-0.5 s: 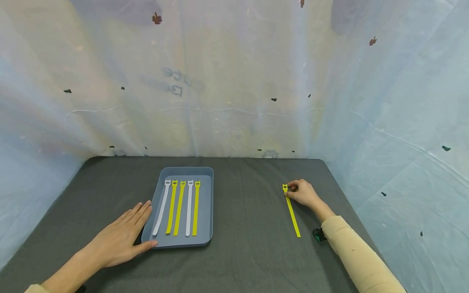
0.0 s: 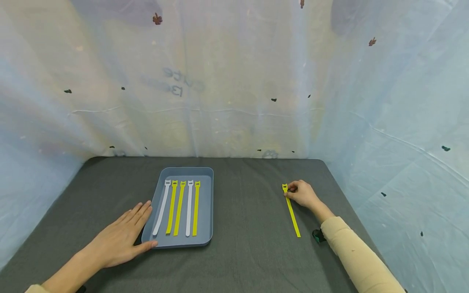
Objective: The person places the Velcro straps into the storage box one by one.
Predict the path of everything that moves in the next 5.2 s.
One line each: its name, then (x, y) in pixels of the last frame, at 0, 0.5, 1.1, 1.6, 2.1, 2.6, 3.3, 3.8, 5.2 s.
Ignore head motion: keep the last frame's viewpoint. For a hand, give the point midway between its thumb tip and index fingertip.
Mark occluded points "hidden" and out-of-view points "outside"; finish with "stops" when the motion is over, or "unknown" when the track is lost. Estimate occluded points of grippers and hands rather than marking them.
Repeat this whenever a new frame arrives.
yellow Velcro strap: (292, 211) (291, 211) (291, 211) (290, 210) (286, 207) (279, 204) (262, 199) (246, 201) (209, 201)
right hand: (284, 193) (283, 193) (282, 193) (280, 191) (276, 188) (269, 184) (255, 178) (241, 179) (207, 178)

